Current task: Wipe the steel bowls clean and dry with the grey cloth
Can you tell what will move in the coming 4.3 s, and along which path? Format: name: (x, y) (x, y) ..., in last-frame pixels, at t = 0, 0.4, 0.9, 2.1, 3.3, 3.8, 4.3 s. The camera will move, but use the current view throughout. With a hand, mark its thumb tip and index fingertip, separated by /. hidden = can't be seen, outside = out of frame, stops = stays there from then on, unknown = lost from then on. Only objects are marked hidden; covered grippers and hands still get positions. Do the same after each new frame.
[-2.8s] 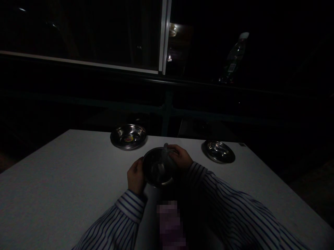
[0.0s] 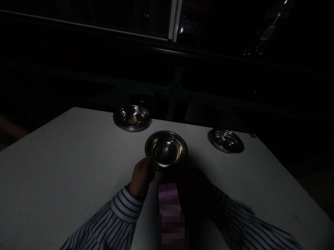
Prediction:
left hand: (154, 157)/(155, 165) (154, 157)/(155, 164) (153, 156)/(155, 166) (153, 156)/(154, 166) (150, 151)/(148, 146) stops
right hand: (165, 164)/(160, 158) (164, 173)/(161, 165) (166, 171)/(163, 164) (165, 171)/(164, 162) unknown

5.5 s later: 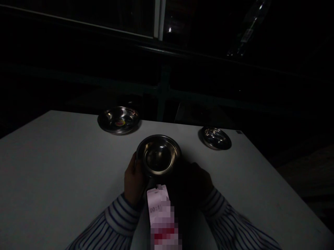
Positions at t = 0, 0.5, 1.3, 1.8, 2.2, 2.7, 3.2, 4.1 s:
steel bowl: (159, 156) (159, 156) (158, 156) (154, 155) (153, 154) (152, 155) (149, 156) (149, 159)
right hand: (175, 177)/(173, 162) (177, 176)/(176, 161) (177, 167)/(175, 155) (179, 156)/(174, 149) (178, 152)/(172, 149) (175, 148)/(168, 145) (154, 139)/(150, 141) (141, 147)/(140, 148)

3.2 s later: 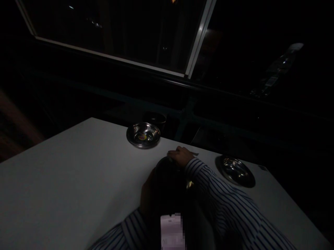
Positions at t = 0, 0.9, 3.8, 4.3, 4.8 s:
grey cloth: (177, 157) (176, 158) (199, 186) (210, 184) (207, 178)
left hand: (165, 174)/(164, 166) (166, 179)/(163, 167) (151, 173)/(152, 166) (152, 171)/(148, 164) (209, 177)/(203, 164)
right hand: (173, 159)/(168, 159) (160, 164)/(158, 165) (194, 190)/(188, 182) (219, 177)/(214, 170) (220, 173)/(213, 162)

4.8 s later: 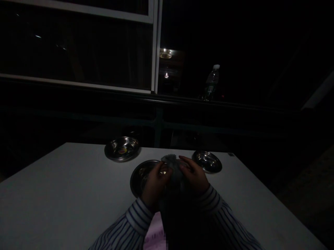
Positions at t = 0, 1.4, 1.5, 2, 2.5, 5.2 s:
grey cloth: (172, 172) (172, 158) (174, 159) (192, 154) (178, 157) (179, 171)
left hand: (173, 170)/(171, 162) (175, 154)/(168, 147) (174, 156)/(166, 149) (184, 174)/(186, 162) (181, 160)/(180, 161) unknown
right hand: (179, 165)/(176, 158) (178, 165)/(170, 159) (184, 157)/(177, 155) (202, 147)/(197, 146) (182, 163)/(182, 161) (191, 155)/(188, 157)

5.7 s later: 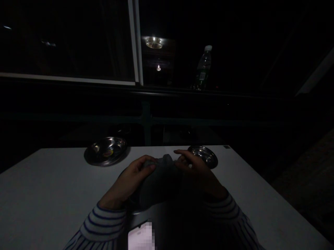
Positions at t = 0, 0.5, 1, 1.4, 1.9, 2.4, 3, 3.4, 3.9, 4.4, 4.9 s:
steel bowl: (137, 187) (137, 187) (137, 187) (137, 187) (137, 187) (137, 187) (138, 187) (138, 182) (141, 177) (150, 162) (137, 156)
grey cloth: (161, 179) (152, 182) (152, 184) (154, 179) (163, 169) (167, 167) (180, 181) (179, 182) (175, 178) (164, 158) (159, 159)
left hand: (157, 165)/(158, 164) (150, 164)/(152, 162) (149, 162)/(151, 163) (147, 154)/(148, 150) (152, 155)/(155, 156) (150, 158)/(149, 159) (148, 208)/(154, 199) (145, 193)/(152, 186) (139, 164)/(141, 166) (148, 155)/(154, 158) (147, 153)/(150, 157)
right hand: (176, 165)/(173, 153) (171, 180)/(173, 179) (171, 180)/(169, 179) (171, 164)/(170, 162) (169, 159)/(167, 158) (177, 154)/(173, 153) (184, 170)/(180, 171) (182, 171)/(178, 173) (174, 166)/(172, 169) (160, 177)/(159, 161) (149, 174)/(148, 160)

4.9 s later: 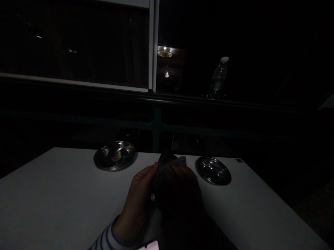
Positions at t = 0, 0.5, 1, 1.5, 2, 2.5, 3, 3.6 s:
steel bowl: (166, 176) (165, 175) (165, 176) (162, 179) (166, 178) (169, 178) (172, 183) (170, 183)
grey cloth: (172, 170) (172, 174) (171, 174) (171, 173) (178, 177) (178, 176) (179, 176) (181, 176)
left hand: (161, 164)/(164, 169) (158, 163)/(164, 168) (157, 163)/(163, 167) (156, 163)/(162, 167) (159, 165)/(164, 172) (161, 166)/(164, 175) (163, 167)/(161, 185) (161, 165)/(164, 183)
right hand: (161, 186)/(161, 171) (160, 192)/(154, 182) unknown

